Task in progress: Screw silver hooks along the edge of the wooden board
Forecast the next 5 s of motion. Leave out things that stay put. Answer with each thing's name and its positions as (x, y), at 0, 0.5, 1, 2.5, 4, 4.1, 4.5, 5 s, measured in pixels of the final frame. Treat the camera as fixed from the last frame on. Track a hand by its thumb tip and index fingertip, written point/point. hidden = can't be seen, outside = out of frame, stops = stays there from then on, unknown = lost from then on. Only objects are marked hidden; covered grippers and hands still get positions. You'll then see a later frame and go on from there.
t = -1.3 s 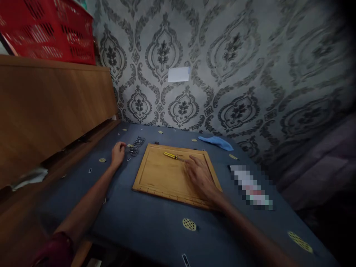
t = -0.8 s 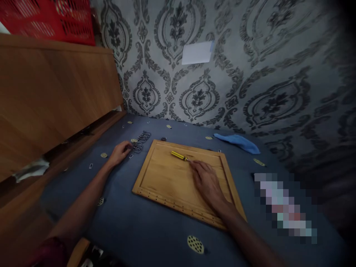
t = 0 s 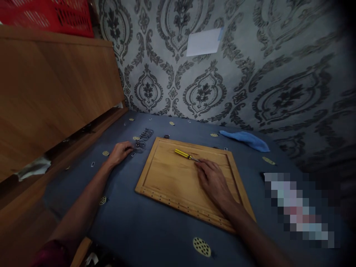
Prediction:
silver metal hook: hidden (135, 148) (156, 169) (141, 191) (142, 187) stops
left hand: (135, 149)/(134, 147) (134, 148)/(133, 150) (157, 165)/(156, 164) (138, 201)/(149, 187) (142, 199)/(147, 182) (142, 198)/(148, 183) (143, 198)/(149, 182) (143, 195)/(147, 183)
right hand: (200, 168)/(193, 164) (200, 167)/(195, 160) (178, 184)/(169, 177) (159, 200)/(151, 193) (149, 197)/(142, 193) stops

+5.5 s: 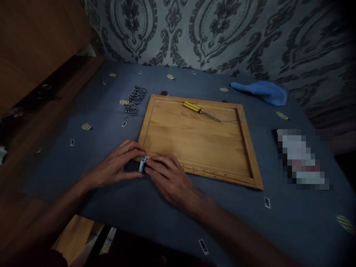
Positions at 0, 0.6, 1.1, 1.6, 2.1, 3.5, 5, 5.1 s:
left hand: (143, 173)/(147, 159) (143, 173)/(146, 158) (144, 173)/(147, 158) (144, 173)/(148, 157) (144, 173)/(147, 158) (145, 173)/(148, 158) (124, 117)/(124, 117) (125, 118)/(123, 119)

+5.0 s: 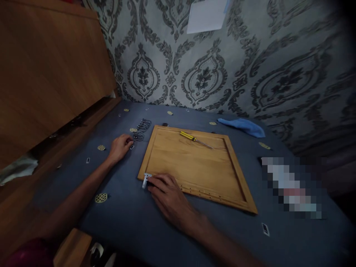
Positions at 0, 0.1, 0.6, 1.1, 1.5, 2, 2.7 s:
left hand: (133, 141)/(132, 141) (134, 142)/(132, 142) (133, 143)/(132, 141) (131, 145)/(130, 143) (132, 145)/(129, 145) (133, 149)/(131, 149) unknown

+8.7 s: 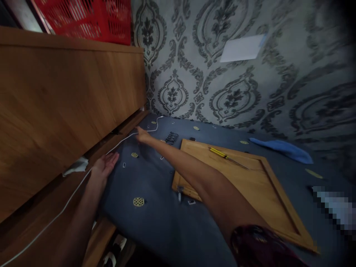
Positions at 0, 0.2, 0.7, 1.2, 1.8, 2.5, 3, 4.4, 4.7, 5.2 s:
white cable: (110, 151) (118, 148) (118, 143) stops
right hand: (130, 135)/(132, 133) (141, 140)/(142, 138) (221, 192)/(210, 186) (207, 201)/(198, 196) (194, 209)/(188, 207) (192, 202)/(188, 201) (189, 196)/(183, 193) (190, 195)/(185, 186) (190, 196)/(185, 187) (191, 196)/(185, 193)

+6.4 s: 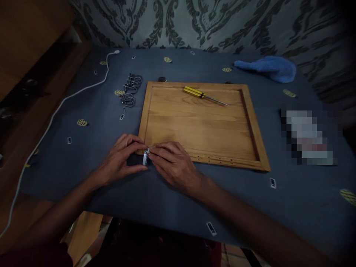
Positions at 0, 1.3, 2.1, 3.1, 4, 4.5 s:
left hand: (148, 165)/(148, 149) (147, 164)/(148, 148) (137, 150)/(138, 140) (123, 135)/(124, 136) (145, 146)/(144, 148) (148, 147)/(144, 151)

